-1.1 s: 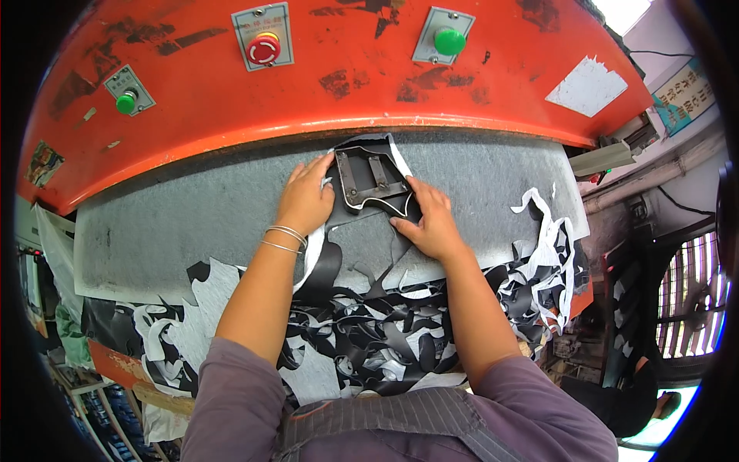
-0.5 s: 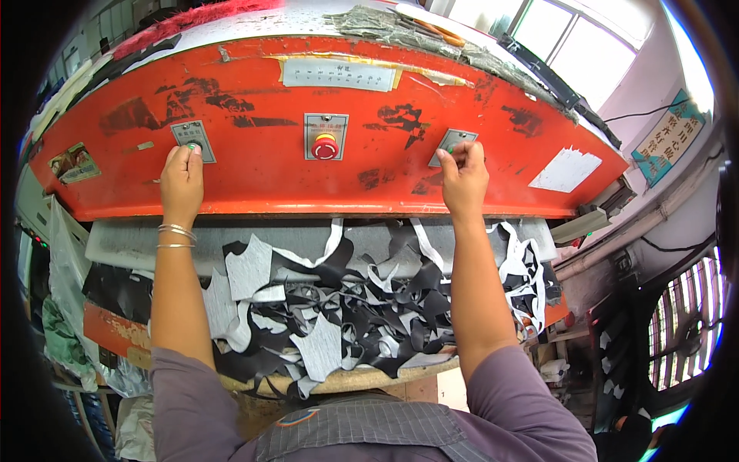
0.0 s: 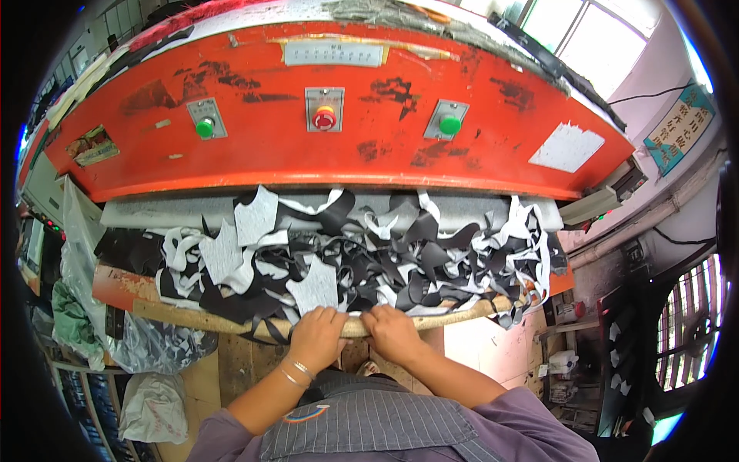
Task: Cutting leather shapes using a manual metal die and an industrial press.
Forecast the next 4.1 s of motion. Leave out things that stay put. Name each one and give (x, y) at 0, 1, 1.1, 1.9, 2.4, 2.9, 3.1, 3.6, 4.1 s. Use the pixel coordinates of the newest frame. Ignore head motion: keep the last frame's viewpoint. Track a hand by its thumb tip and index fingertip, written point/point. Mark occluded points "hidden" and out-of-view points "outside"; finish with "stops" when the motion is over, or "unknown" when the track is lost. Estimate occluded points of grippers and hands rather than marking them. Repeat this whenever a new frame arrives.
metal cutting die: hidden (440, 145) (449, 143) (405, 8) outside hidden hidden hidden hidden
sliding press table with grey cutting board: (329, 231) (317, 221) stops
black leather sheet remnant with white edges: (381, 210) (385, 187) (385, 186) (346, 177) stops
black cut leather piece: hidden hidden hidden (224, 244) (182, 237) (162, 251) (157, 250) (90, 258) (295, 278)
grey-backed cut leather piece: (256, 216) (256, 216) (256, 216) (256, 216) (256, 216) (263, 222) (258, 161) (261, 226) (308, 142)
left hand: (349, 343)/(347, 318) (372, 191)/(365, 172) (372, 191)/(364, 172) (226, 238)/(224, 238) (176, 248)/(166, 241) (157, 260)/(150, 245) (155, 258)/(145, 236) (93, 262)/(91, 256) (283, 284)/(291, 261)
right hand: (369, 336)/(367, 320) (447, 156)/(445, 145) (456, 158)/(454, 146) (393, 44)/(400, 31) outside (260, 207)/(260, 184) (257, 158)/(262, 157) (258, 214)/(258, 196) (326, 136)/(332, 129)

